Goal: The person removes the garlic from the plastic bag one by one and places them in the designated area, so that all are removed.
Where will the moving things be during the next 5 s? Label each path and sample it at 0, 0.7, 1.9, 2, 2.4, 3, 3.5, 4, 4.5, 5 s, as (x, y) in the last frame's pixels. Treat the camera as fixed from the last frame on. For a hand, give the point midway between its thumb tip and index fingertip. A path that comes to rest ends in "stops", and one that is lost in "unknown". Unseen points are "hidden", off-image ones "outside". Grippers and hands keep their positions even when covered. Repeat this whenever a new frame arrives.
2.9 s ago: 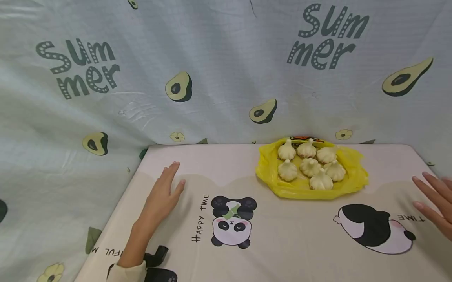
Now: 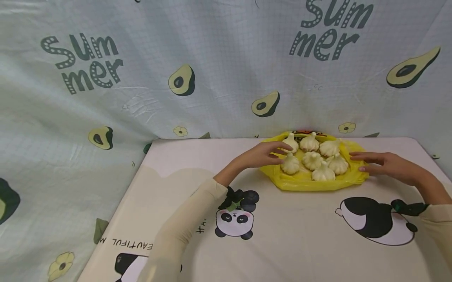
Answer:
white garlic bulb: (290, 164) (290, 164) (287, 158) (285, 157) (279, 159) (272, 162) (263, 165) (245, 163) (236, 164) (228, 164)
left hand: (285, 157) (289, 157) (287, 150) (285, 148) (281, 149) (273, 153) (263, 156) (246, 154) (236, 154) (228, 155)

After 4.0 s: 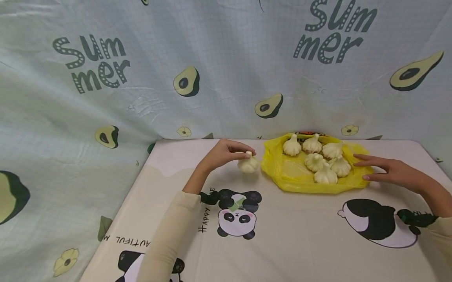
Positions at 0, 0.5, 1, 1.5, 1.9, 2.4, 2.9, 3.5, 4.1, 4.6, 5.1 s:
white garlic bulb: (248, 164) (239, 164) (232, 164) (228, 165) (221, 164) (212, 164) (208, 161) (207, 157) (207, 151) stops
left hand: (249, 155) (239, 155) (232, 156) (227, 156) (219, 156) (210, 155) (205, 153) (204, 149) (204, 142) stops

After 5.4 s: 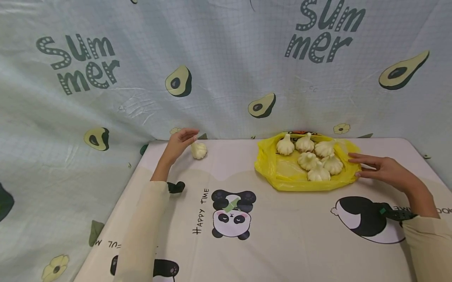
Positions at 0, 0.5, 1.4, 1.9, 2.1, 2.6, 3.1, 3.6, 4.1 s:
left hand: (195, 135) (200, 128) (240, 133) (255, 142) (260, 147) (280, 153) (295, 156) (306, 160) (315, 159)

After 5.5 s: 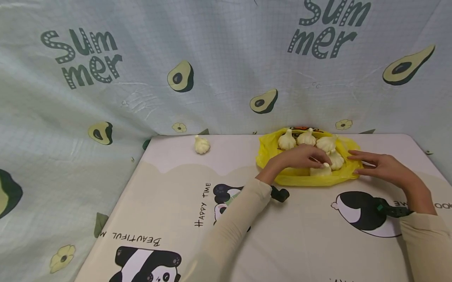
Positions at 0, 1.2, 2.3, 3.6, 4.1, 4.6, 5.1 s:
white garlic bulb: (321, 170) (300, 168) (257, 161) (238, 159) (230, 156) (227, 153) (224, 150)
left hand: (325, 166) (307, 157) (263, 151) (242, 150) (233, 147) (228, 144) (227, 141)

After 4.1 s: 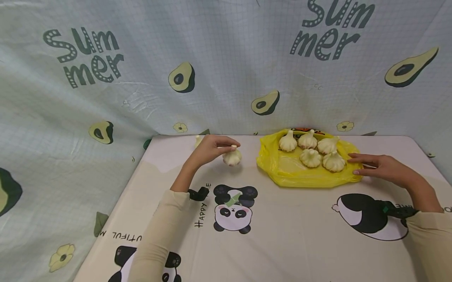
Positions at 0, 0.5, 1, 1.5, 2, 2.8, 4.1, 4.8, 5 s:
white garlic bulb: (232, 157) (228, 154) (225, 150) (225, 150) (222, 148) stops
left hand: (234, 147) (230, 144) (228, 142) (227, 141) (224, 140) (222, 137) (218, 137) (222, 136) (225, 134)

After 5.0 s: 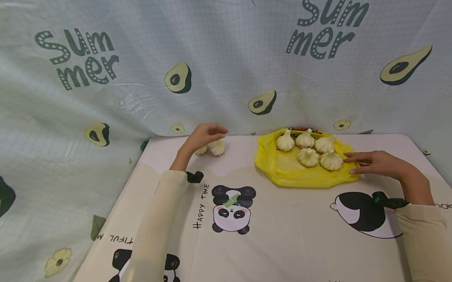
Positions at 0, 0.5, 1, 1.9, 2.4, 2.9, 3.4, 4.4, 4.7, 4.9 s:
white garlic bulb: (285, 142) (285, 142) (285, 142) (285, 142) (285, 142) (285, 142) (285, 143) (285, 146) (288, 151) (288, 154)
left hand: (223, 134) (238, 135) (252, 141) (274, 146) (282, 142) (282, 133) (288, 132) (289, 141) (293, 144) (292, 147)

